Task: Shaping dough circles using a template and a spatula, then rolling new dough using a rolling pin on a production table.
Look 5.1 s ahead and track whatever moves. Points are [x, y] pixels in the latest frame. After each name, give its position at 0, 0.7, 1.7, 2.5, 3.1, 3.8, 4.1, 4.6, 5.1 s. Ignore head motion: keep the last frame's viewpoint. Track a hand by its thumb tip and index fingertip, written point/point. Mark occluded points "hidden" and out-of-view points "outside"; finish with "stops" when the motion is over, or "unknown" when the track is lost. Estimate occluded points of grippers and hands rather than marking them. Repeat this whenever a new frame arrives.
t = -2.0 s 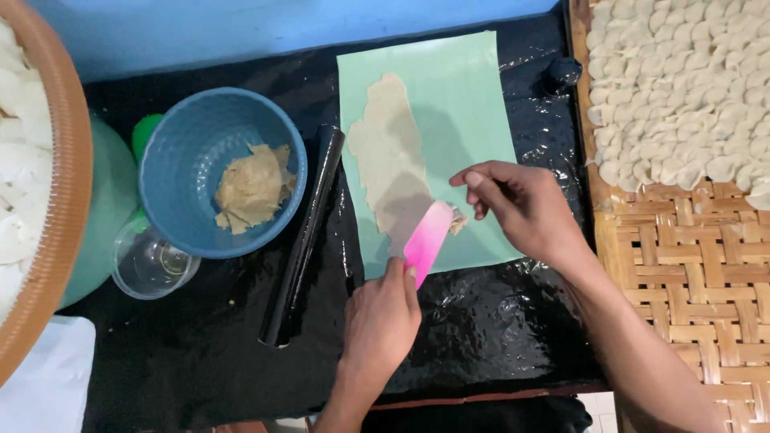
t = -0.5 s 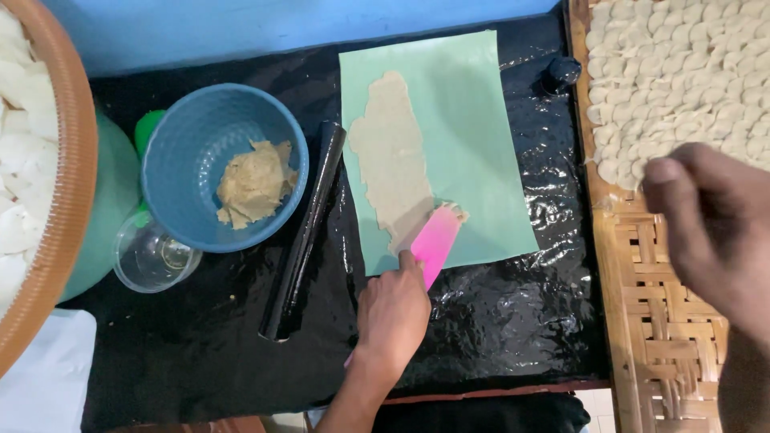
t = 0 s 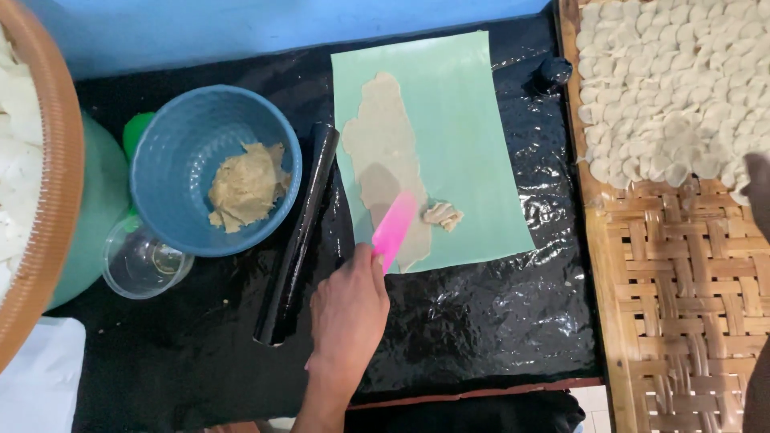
pink spatula: [385, 247] [406, 252] [400, 244] [218, 190] stops
black rolling pin: [297, 235] [297, 235] [297, 235] [297, 224] [329, 238] [436, 231] [434, 236] [432, 200] [439, 239]
left hand: [379, 260]/[370, 263] [406, 282]/[424, 225] [396, 270]/[407, 214] [293, 247]/[282, 250] [333, 275]/[297, 246] [423, 257]/[423, 221] [434, 247]/[411, 200] [420, 181]/[394, 146] [424, 255]/[418, 215]
right hand: [704, 192]/[703, 195] [488, 267]/[477, 242] [484, 266]/[476, 239] [490, 270]/[472, 240] [514, 288]/[477, 251] [496, 236]/[498, 200] [487, 222]/[488, 181] [481, 133]/[495, 99] [486, 204]/[492, 181]

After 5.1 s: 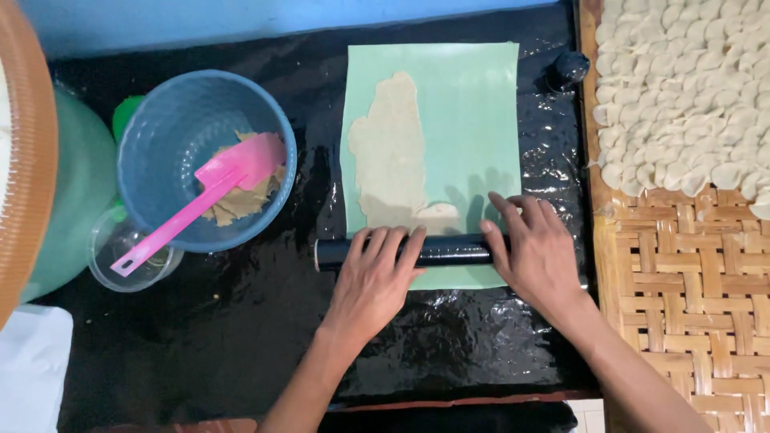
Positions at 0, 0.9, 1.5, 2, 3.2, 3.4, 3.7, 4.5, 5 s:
black rolling pin: [438, 251] [436, 275] [432, 263] [431, 264] [432, 225] [431, 256] [435, 253] [438, 187] [432, 243]
left hand: [422, 270]/[417, 230] [420, 291]/[415, 250] [422, 281]/[401, 231] [406, 291]/[401, 261] [420, 194]/[389, 148] [430, 273]/[397, 217] [417, 267]/[394, 221] [420, 172]/[406, 150] [411, 264]/[409, 227]
right hand: [488, 222]/[494, 197] [478, 288]/[490, 243] [474, 277]/[492, 228] [494, 310]/[495, 292] [470, 182]/[479, 136] [469, 247]/[480, 196] [468, 264]/[477, 219] [494, 99]/[514, 70] [484, 232]/[486, 208]

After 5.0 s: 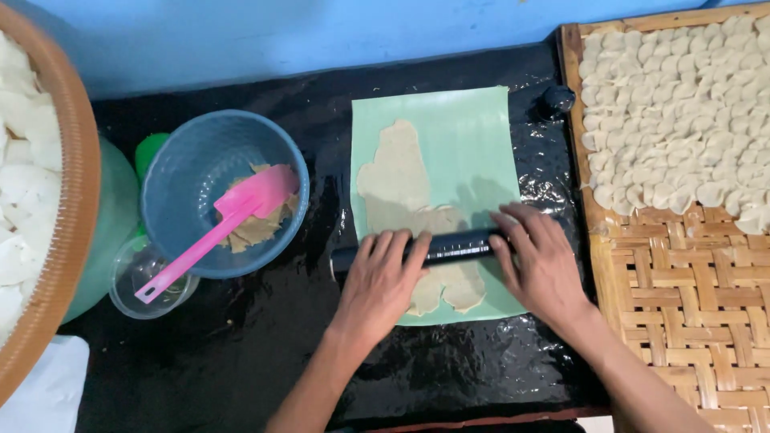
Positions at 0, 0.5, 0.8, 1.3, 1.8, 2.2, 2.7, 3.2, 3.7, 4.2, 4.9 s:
black rolling pin: [445, 249] [452, 220] [450, 237] [462, 223] [464, 175] [476, 176] [458, 255] [464, 290] [467, 302] [455, 299] [445, 273]
left hand: [426, 270]/[423, 234] [438, 200]/[421, 155] [440, 249]/[419, 198] [437, 212]/[416, 170] [441, 125]/[422, 93] [446, 201]/[443, 164] [438, 251]/[409, 202] [405, 311]/[419, 277] [425, 338]/[421, 304] [432, 322]/[399, 279] [420, 303]/[409, 254]
right hand: [496, 237]/[497, 214] [484, 187]/[488, 147] [483, 223]/[493, 180] [477, 223]/[496, 174] [497, 107]/[521, 75] [517, 109]/[524, 93] [484, 232]/[497, 188] [500, 305]/[505, 263] [508, 315]/[509, 278] [480, 294]/[475, 249] [483, 224]/[492, 195]

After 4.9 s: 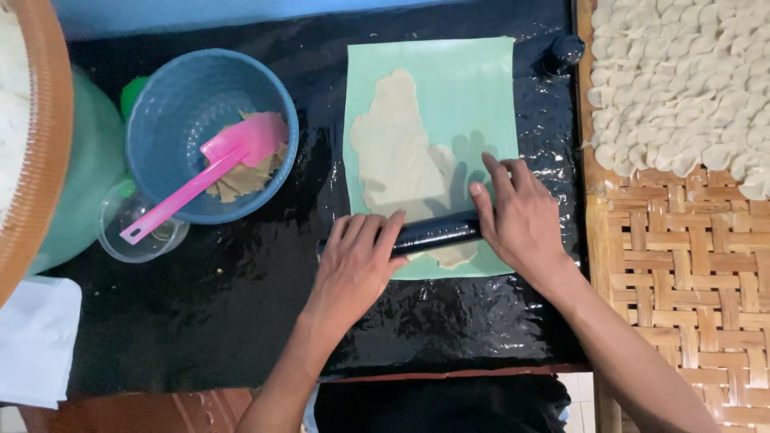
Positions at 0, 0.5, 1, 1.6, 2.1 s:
black rolling pin: [434, 233] [445, 246] [448, 259] [445, 201] [456, 226]
left hand: [408, 263]/[398, 212] [431, 290]/[403, 248] [400, 287]/[392, 250] [393, 172]/[379, 186] [404, 233]/[398, 213]
right hand: [477, 184]/[489, 154] [489, 223]/[496, 194] [483, 272]/[495, 232] [475, 219]/[489, 180] [481, 250]/[508, 215]

